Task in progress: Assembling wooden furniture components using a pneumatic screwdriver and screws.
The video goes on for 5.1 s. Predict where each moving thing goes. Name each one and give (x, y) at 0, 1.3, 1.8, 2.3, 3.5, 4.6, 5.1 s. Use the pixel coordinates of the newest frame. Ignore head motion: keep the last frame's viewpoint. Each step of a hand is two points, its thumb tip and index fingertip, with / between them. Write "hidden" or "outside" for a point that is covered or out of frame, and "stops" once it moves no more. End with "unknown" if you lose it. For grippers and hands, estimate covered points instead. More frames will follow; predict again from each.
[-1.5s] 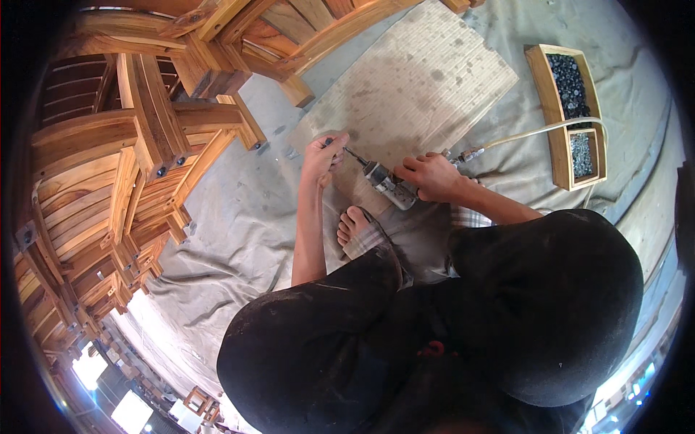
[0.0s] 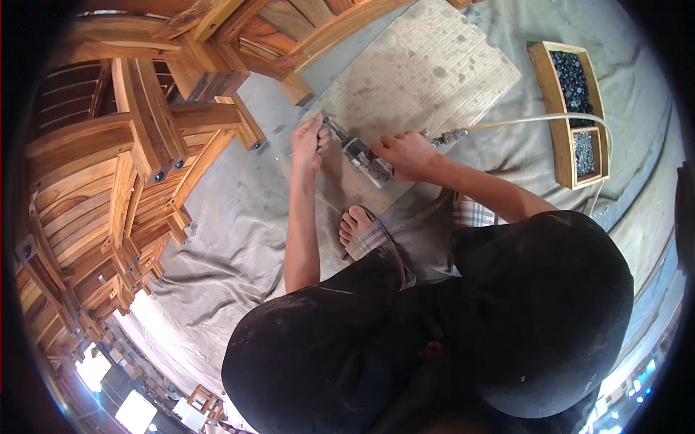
pneumatic screwdriver with air hose: (367, 162) (345, 144) (347, 145) (348, 143) (347, 144) (345, 143) (360, 154)
handful of black plastic foot pads: hidden hidden hidden (368, 174) (366, 173) (363, 173) (349, 206)
black plastic foot pad with screw: (325, 118) (310, 100) stops
left hand: (320, 115)/(331, 120) (309, 103)/(316, 102) (349, 173)/(356, 189) (372, 162)/(370, 171) (369, 160)/(367, 174) (367, 160)/(367, 171) (348, 183)/(360, 195)
right hand: (397, 166)/(382, 151) (373, 152)/(360, 138) (373, 153)/(359, 138) (373, 147)/(356, 133) (373, 147)/(356, 131) (370, 147)/(356, 132) (383, 163)/(370, 145)

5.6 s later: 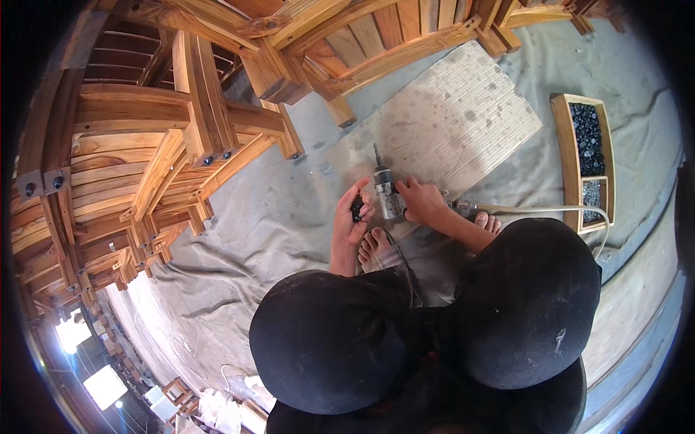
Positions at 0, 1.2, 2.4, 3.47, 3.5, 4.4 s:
pneumatic screwdriver with air hose: (389, 194) (396, 201) (393, 213) (398, 211) stops
handful of black plastic foot pads: (356, 207) (339, 182) (333, 179) hidden hidden hidden
left hand: (353, 188)/(366, 180) (333, 160)/(340, 159) (346, 160)/(354, 166) (354, 162)/(348, 153) (359, 163)/(353, 153) (366, 160)/(358, 160)
right hand: (411, 209)/(402, 188) (426, 207)/(413, 188) (424, 215)/(408, 201) (426, 210)/(411, 197) stops

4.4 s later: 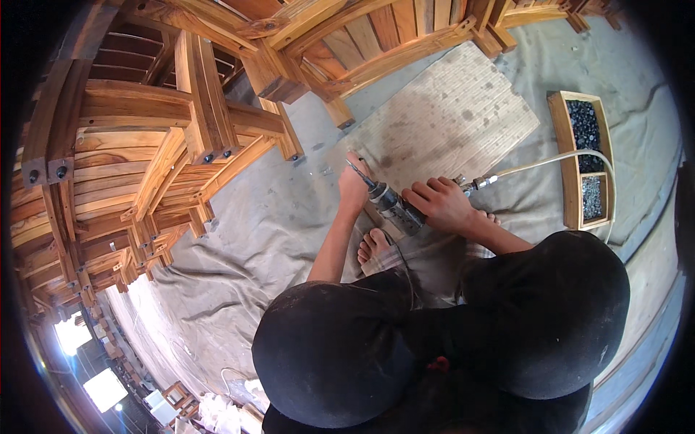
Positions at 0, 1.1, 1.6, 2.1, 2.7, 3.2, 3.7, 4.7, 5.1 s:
pneumatic screwdriver with air hose: (395, 208) (402, 209) (401, 210) (404, 209) (409, 214) (408, 215) (387, 210) (376, 202) (375, 198)
handful of black plastic foot pads: hidden (353, 174) (340, 176) (344, 176) (342, 170) (341, 175) (311, 171) (311, 145) (306, 137)
black plastic foot pad with screw: hidden (354, 156) (345, 155) (352, 160) (360, 170) (358, 176) (318, 157) (322, 145) (320, 137)
left hand: (365, 161)/(356, 162) (347, 153)/(362, 154) (337, 152)/(352, 153) (346, 151)/(356, 161) (361, 162)/(364, 166) (361, 166)/(366, 172) (325, 142)/(332, 157) (330, 130)/(333, 147) (328, 121)/(332, 139)
right hand: (420, 207)/(409, 194) (427, 208)/(415, 195) (428, 209)/(414, 194) (428, 208)/(416, 194) (435, 215)/(420, 200) (437, 215)/(418, 202) (429, 204)/(395, 190) (420, 204)/(387, 184) (416, 203)/(387, 182)

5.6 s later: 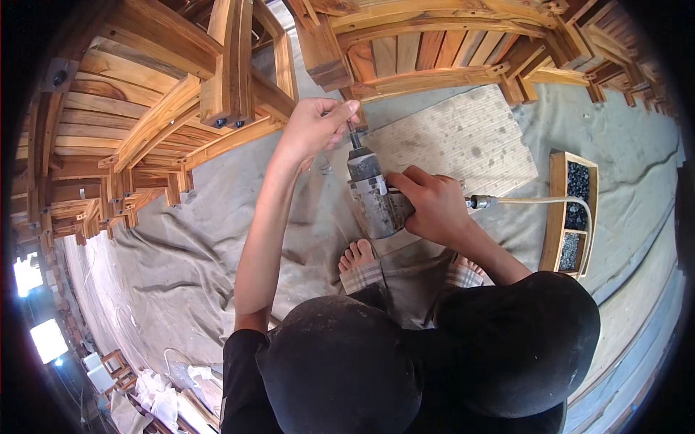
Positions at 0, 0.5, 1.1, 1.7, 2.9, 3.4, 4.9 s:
pneumatic screwdriver with air hose: (376, 194) (367, 177) (365, 177) (363, 176) (365, 180) (359, 179) (354, 173)
handful of black plastic foot pads: (326, 117) (323, 104) (320, 105) (315, 103) (345, 232) (339, 233) (333, 229)
black plastic foot pad with screw: (349, 117) (338, 92) (336, 90) stops
left hand: (357, 104)/(354, 123) (349, 95)/(344, 110) (348, 94)/(341, 109) (344, 95)/(346, 101) (363, 224)/(357, 223) (357, 221)/(353, 223) (356, 217)/(347, 219)
right hand: (412, 212)/(393, 183) (407, 198)/(384, 165) (405, 197)/(383, 165) (403, 199)/(382, 163) (404, 195)/(387, 166) (399, 194)/(383, 164) (398, 190)/(379, 160)

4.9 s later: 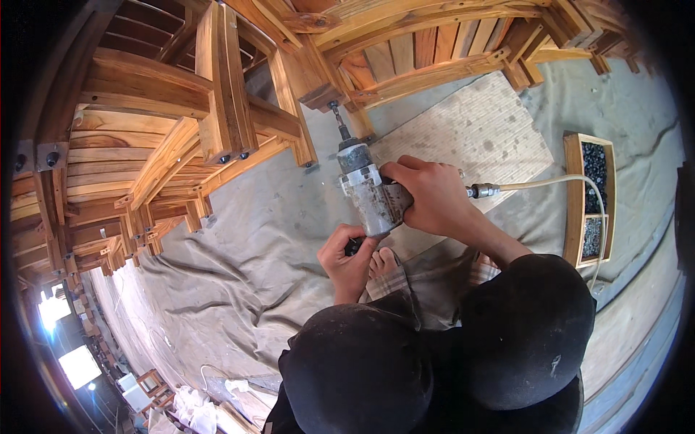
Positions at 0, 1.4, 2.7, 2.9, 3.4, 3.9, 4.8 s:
pneumatic screwdriver with air hose: (367, 190) (431, 240) (437, 240) (430, 242) (450, 215) (533, 204) (571, 183)
handful of black plastic foot pads: (353, 246) hidden hidden (367, 197) (375, 201) (452, 63) (558, 58)
small silver screw: hidden hidden hidden hidden hidden (444, 27) (587, 8)
left hand: (374, 232)/(365, 236) (379, 148)/(372, 159) (378, 172)/(375, 181) (374, 187)/(373, 195) (386, 177)/(385, 191) outside/(467, 18) unknown
right hand: (412, 203)/(389, 176) (453, 254)/(445, 232) (455, 253)/(445, 230) (453, 250)/(447, 231) (459, 241)/(459, 212) (513, 217)/(525, 184) (529, 186)/(551, 165)

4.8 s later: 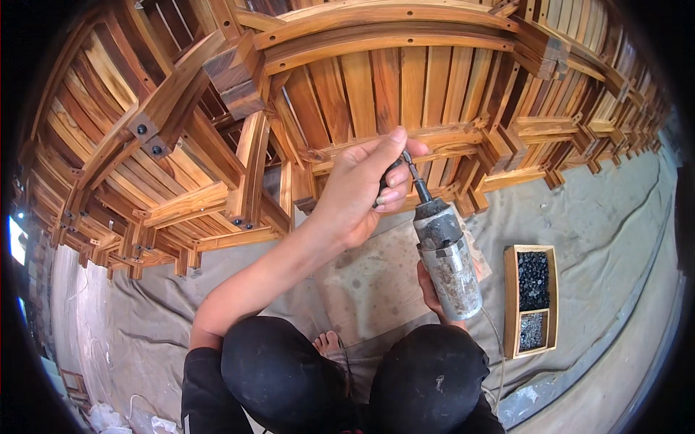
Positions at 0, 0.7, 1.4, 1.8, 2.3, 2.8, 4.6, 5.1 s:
pneumatic screwdriver with air hose: (448, 260) (455, 273) (445, 277) (516, 274) (540, 235) (515, 227) (562, 262) (553, 260)
handful of black plastic foot pads: (383, 184) (394, 201) (387, 208) (353, 223) hidden hidden hidden hidden
small silver screw: (406, 155) (418, 143) (416, 163) hidden hidden hidden hidden hidden
left hand: (399, 130)/(419, 154) (405, 141)/(443, 151) (395, 152)/(426, 178) (369, 196)/(365, 217) (412, 253)/(396, 256) (411, 257)/(403, 253) (413, 255)/(405, 251) (414, 255)/(413, 241)
right hand: (418, 265)/(429, 249) (406, 281)/(414, 266) (410, 277)/(421, 254) (462, 283)/(481, 258) (501, 262)/(518, 232) (487, 257)/(495, 229) (547, 283)/(555, 257) (537, 282)/(545, 258)

